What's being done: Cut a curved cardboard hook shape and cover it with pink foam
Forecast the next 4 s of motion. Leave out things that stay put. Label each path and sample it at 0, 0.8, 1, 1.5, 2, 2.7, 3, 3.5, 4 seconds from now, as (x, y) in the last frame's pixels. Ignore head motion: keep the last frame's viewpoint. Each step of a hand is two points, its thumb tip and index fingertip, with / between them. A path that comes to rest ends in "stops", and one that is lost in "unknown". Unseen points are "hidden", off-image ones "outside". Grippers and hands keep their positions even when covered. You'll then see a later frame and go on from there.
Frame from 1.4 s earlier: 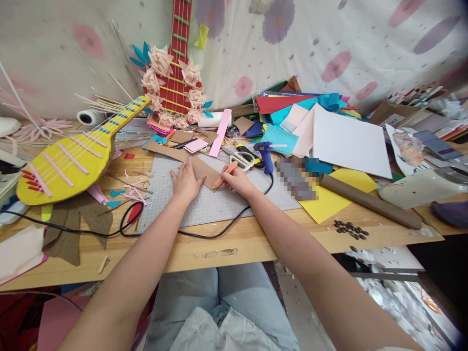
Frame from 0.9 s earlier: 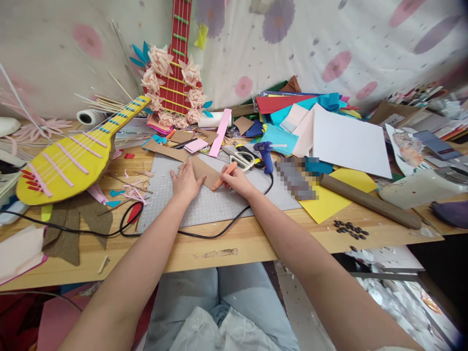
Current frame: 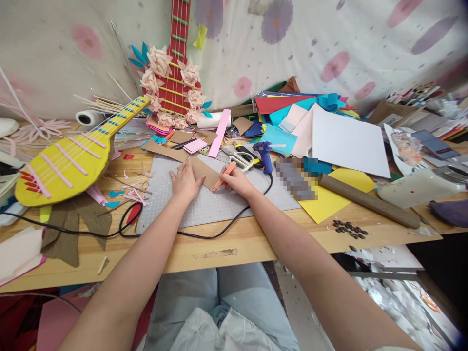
brown cardboard piece: (207, 175) (205, 175) (206, 174) (212, 180) (206, 182) (199, 185) stops
orange pen: (224, 175) (231, 164) (231, 164) (229, 160) (220, 153) (213, 160) stops
left hand: (203, 176)/(190, 159) (186, 173)/(178, 157) (196, 175)/(182, 159) (202, 176)/(189, 157) unknown
right hand: (219, 176)/(222, 178) (231, 160)/(233, 163) (230, 159)/(231, 163) (227, 153)/(225, 160) (216, 147)/(216, 155) (206, 157)/(211, 161) stops

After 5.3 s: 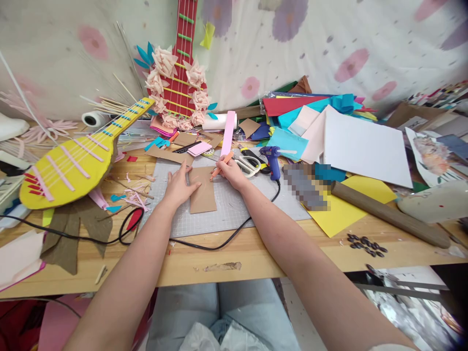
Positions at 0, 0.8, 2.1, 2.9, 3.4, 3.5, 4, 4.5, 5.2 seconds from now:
orange pen: (222, 166) (232, 157) (231, 164) (220, 163) (209, 166) (205, 167) (202, 166) (197, 159) (171, 141)
left hand: (199, 183)/(189, 158) (163, 153)/(166, 157) (148, 182)/(151, 177) (196, 166)/(194, 169) (194, 167)/(194, 168) (194, 166)/(193, 168) (196, 162)/(191, 163) (181, 159)/(177, 161) (199, 177)/(190, 164)
right hand: (215, 163)/(219, 165) (233, 150)/(229, 153) (234, 149)/(235, 160) (230, 152)/(232, 157) (216, 159)/(218, 163) (212, 161)/(213, 165) (212, 155)/(217, 164) (214, 155)/(214, 158) (250, 168)/(252, 163)

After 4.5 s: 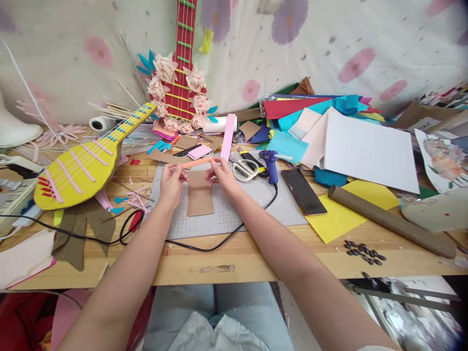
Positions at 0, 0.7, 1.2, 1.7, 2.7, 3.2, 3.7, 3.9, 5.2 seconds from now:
brown cardboard piece: (200, 194) (200, 194) (200, 195) (178, 172) (176, 174) (176, 175) stops
orange pen: (196, 163) (171, 146) stops
white-handled scissors: (244, 168) (244, 168) (238, 175) (243, 189) (204, 219) (201, 219) (203, 215) (201, 218) (207, 211)
left hand: (180, 164)/(176, 166) (197, 181)/(190, 167) (204, 194)/(191, 168) (164, 169)/(161, 167) (168, 180)/(165, 175) (168, 181)/(166, 178) stops
right hand: (211, 160)/(211, 163) (248, 172)/(251, 167) (240, 170)/(244, 162) (240, 169)/(248, 169) (212, 189)/(221, 197) (211, 189)/(221, 198) (213, 187)/(222, 196) (214, 190)/(224, 196) (220, 192)/(228, 193)

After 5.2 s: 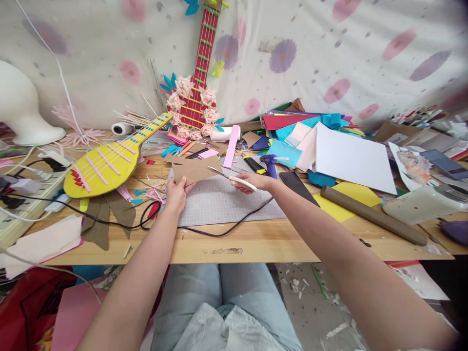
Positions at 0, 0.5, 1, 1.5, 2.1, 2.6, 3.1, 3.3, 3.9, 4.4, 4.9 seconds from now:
brown cardboard piece: (196, 171) (198, 170) (201, 170) (201, 170) (203, 171) (210, 173) stops
left hand: (186, 177)/(183, 174) (188, 176)/(184, 173) (191, 176)/(185, 176) (192, 177)/(186, 176) (193, 177)/(188, 177) (200, 178)/(193, 178) (199, 179)/(194, 179) (200, 179)/(193, 179) (200, 178)/(193, 179) (203, 179)/(196, 178) (204, 179)/(197, 178)
right hand: (230, 184)/(236, 188) (231, 185)/(237, 187) (232, 183)/(240, 190) (232, 185)/(238, 186) (234, 184)/(243, 187) (237, 184)/(246, 192) (234, 183)/(241, 188) stops

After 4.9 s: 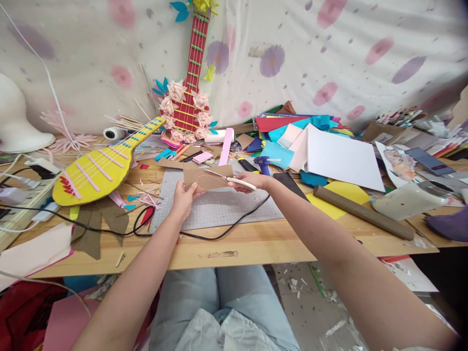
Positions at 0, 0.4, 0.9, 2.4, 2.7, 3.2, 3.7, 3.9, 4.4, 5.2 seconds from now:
brown cardboard piece: (207, 177) (207, 178) (211, 179) (213, 181) stops
white-handled scissors: (230, 179) (229, 179) (230, 178) (233, 182) (233, 181) (236, 183) (234, 185) (235, 184) (237, 183) (239, 184)
left hand: (198, 182)/(191, 182) (197, 181)/(190, 181) (203, 178)/(197, 176) (202, 182)/(198, 181) stops
right hand: (227, 185)/(238, 190) (227, 185)/(237, 189) (228, 183)/(238, 192) (231, 185)/(240, 194) (230, 186)/(241, 193) (233, 188)/(245, 193) (231, 189)/(240, 198) (231, 189)/(240, 197) (234, 189)/(244, 195) (236, 190)/(250, 195)

